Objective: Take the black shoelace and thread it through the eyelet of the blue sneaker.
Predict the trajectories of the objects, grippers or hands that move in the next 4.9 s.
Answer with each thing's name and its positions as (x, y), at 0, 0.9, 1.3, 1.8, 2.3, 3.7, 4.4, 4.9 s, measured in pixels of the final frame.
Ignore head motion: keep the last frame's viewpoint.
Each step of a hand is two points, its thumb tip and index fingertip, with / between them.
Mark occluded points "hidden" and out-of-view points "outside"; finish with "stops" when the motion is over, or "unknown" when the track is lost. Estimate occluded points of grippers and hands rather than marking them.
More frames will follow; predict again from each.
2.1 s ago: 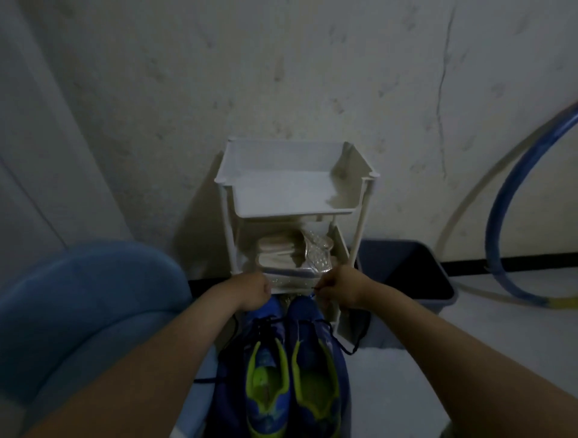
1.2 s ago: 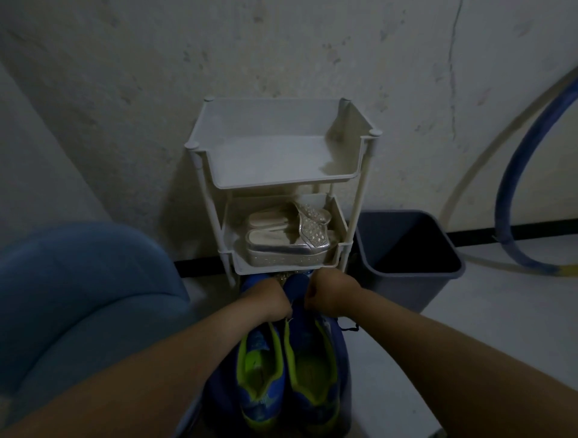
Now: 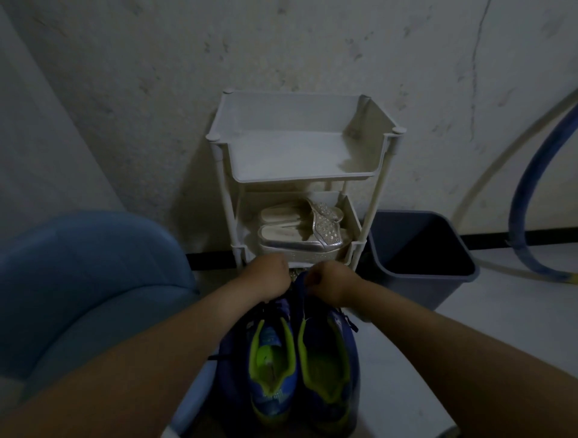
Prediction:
black shoelace: (302, 291) (294, 258) (294, 257) (294, 258) (288, 255) (243, 293) (284, 257) (298, 262)
left hand: (283, 274)/(286, 278) (292, 253)/(291, 266) (287, 226)/(297, 230) (300, 260)/(302, 276) (275, 211)/(288, 215) (209, 309)/(201, 272) (293, 266)/(300, 264) (284, 287)/(289, 278)
right hand: (307, 287)/(306, 284) (300, 242)/(298, 249) (293, 269)/(298, 277) (296, 226)/(296, 240) (289, 265)/(292, 271) (280, 294)/(281, 287) (282, 233)/(277, 244) (303, 215)/(293, 222)

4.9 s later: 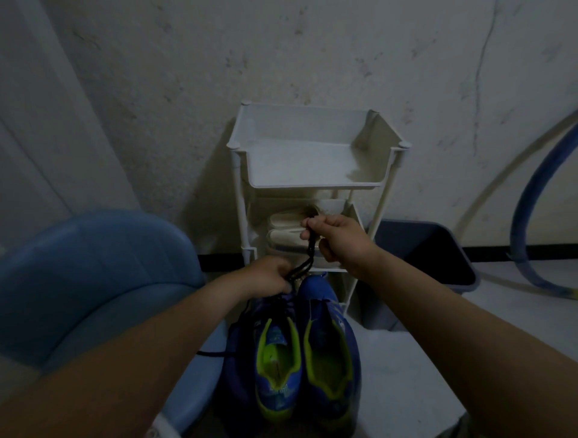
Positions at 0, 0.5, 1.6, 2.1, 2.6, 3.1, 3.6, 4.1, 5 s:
black shoelace: (305, 265) (302, 257) (292, 253) (292, 266) (301, 269) (318, 303) (331, 304) stops
left hand: (292, 288)/(296, 280) (296, 256)/(293, 265) (289, 263)/(287, 270) (280, 282)/(283, 282) (311, 259)/(312, 267) (310, 286)/(309, 291) (321, 304)/(317, 306) (321, 299)/(316, 311) (325, 310)/(324, 299)
right hand: (312, 220)/(303, 226) (305, 225)/(295, 231) (302, 234)/(298, 239) (304, 255)/(302, 256) (315, 269)/(313, 262) (326, 313)/(337, 302) (336, 307)/(340, 310) stops

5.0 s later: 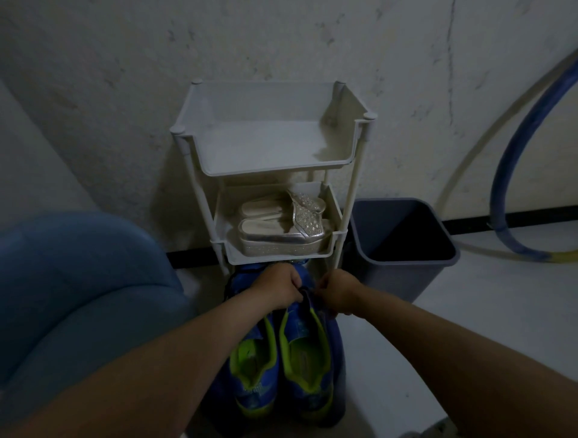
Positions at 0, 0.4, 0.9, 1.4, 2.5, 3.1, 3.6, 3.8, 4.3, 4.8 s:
black shoelace: (308, 293) (315, 272) (311, 256) (312, 253) (311, 260) (314, 287) (315, 289) (315, 285) (302, 252) (296, 249)
left hand: (303, 299)/(300, 288) (310, 280)/(311, 275) (310, 225)/(309, 237) (305, 258)/(312, 251) (300, 272)/(303, 275) (276, 305)/(278, 297) (269, 294)/(258, 296) (259, 279)/(256, 271) (298, 230)/(285, 254) (236, 239)/(235, 252)
right hand: (316, 295)/(319, 299) (330, 255)/(325, 262) (320, 264)/(311, 260) (310, 215)/(307, 225) (308, 232)/(305, 247) (312, 249)/(311, 257) (321, 248)/(320, 257) (306, 244)/(305, 254) (298, 238)/(297, 252) (329, 245)/(332, 253)

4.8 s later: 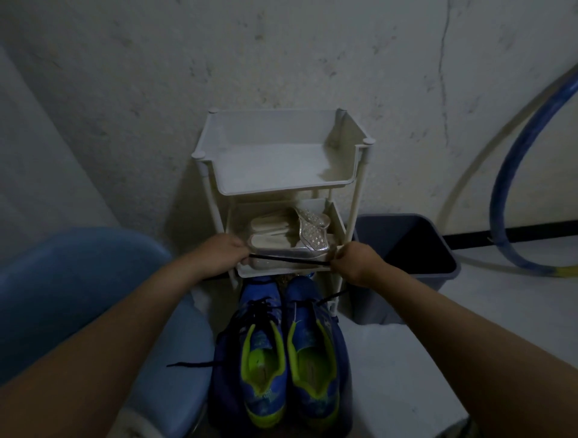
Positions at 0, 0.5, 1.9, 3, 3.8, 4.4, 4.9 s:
black shoelace: (303, 262) (308, 287) (310, 300) (295, 307) (293, 311) (293, 313) (294, 297)
left hand: (247, 252)/(247, 264) (290, 272)/(291, 280) (294, 303)/(286, 311) (290, 318)/(287, 313) (290, 318)/(287, 314) (284, 317)/(284, 318) (259, 268)/(261, 274)
right hand: (334, 259)/(336, 266) (293, 272)/(294, 278) (312, 284)/(318, 288) (302, 304)/(305, 300) (297, 309)/(302, 311) (294, 310)/(295, 311) (302, 288)/(297, 287)

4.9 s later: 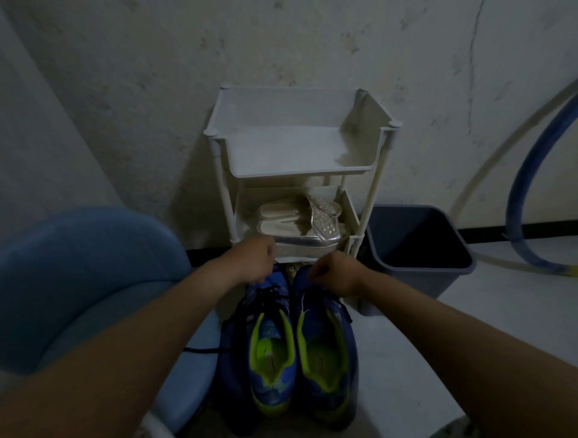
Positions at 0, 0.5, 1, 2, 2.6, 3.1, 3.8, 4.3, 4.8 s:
black shoelace: (304, 287) (289, 252) (280, 255) (270, 269) (236, 302) (275, 269) (288, 240) (290, 251) (296, 248)
left hand: (270, 256)/(272, 262) (277, 242)/(282, 238) (264, 218)/(275, 234) (262, 245)/(270, 255) (206, 279)/(205, 250) (252, 285)/(257, 295) (262, 289)/(254, 294) (297, 236)/(302, 247) (258, 290)/(250, 285)
right hand: (313, 278)/(308, 277) (289, 257)/(295, 264) (290, 259)/(282, 260) (292, 271)/(285, 276) (280, 294)/(285, 292) (262, 243)/(264, 261) (305, 194)/(293, 211) (302, 207)/(289, 216) (317, 218)/(304, 225)

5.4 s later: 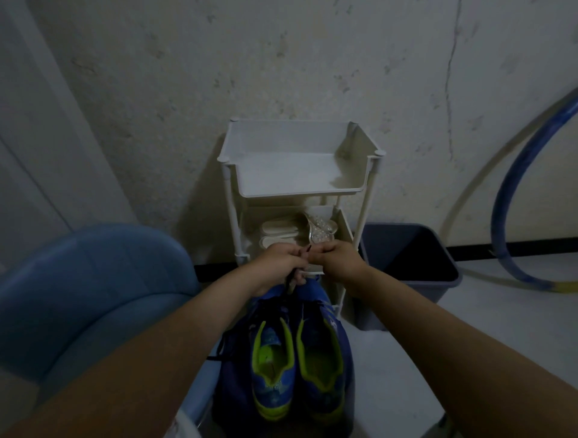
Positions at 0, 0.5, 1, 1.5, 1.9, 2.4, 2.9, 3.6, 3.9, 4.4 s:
black shoelace: (296, 274) (306, 304) (317, 307) (325, 305) (324, 306) (325, 307) (329, 306) (332, 272) (328, 266) (333, 271)
left hand: (305, 265)/(310, 263) (301, 284)/(299, 293) (310, 305)/(310, 310) (318, 305)/(318, 310) (317, 307)/(312, 315) (323, 312)/(321, 313) (309, 302)/(305, 301) (334, 274)/(330, 287) (329, 235)/(334, 243) (333, 281)/(335, 283)
right hand: (305, 255)/(304, 258) (313, 310)/(324, 303) (330, 308)/(336, 306) (331, 309)/(335, 311) (332, 312)/(337, 311) (328, 307)/(335, 313) (344, 297)/(343, 304) (349, 247)/(341, 252) (325, 288)/(325, 294) (340, 226)/(330, 238)

